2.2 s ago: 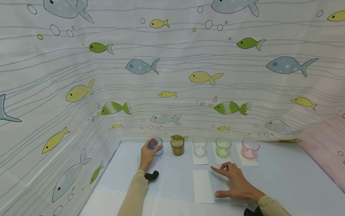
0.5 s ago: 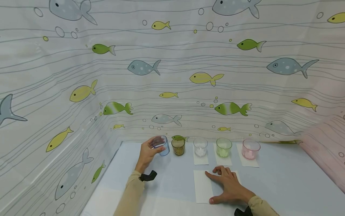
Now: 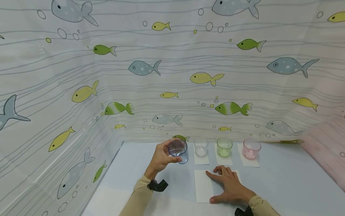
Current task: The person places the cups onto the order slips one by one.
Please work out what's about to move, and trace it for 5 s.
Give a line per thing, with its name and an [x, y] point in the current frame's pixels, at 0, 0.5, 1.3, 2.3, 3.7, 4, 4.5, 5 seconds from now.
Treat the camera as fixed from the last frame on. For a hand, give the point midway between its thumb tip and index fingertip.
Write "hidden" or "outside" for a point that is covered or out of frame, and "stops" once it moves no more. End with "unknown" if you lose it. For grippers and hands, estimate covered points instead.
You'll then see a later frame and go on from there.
blue transparent cup: [179, 151] [192, 165] [204, 181] stops
left hand: [178, 150] [192, 164] [204, 181] [204, 183] [204, 184] [205, 183] [197, 169] [167, 149]
right hand: [205, 186] [205, 186] [206, 188] [208, 185] [231, 188] stops

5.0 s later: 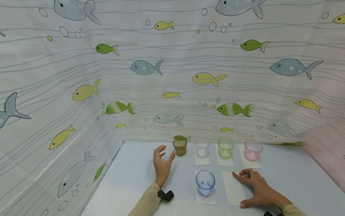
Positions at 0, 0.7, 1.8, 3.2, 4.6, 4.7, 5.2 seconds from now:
brown transparent cup: [180, 147] [180, 147] [179, 146] [212, 161] [238, 180] stops
left hand: [168, 149] [173, 144] [179, 142] [214, 160] [240, 178] stops

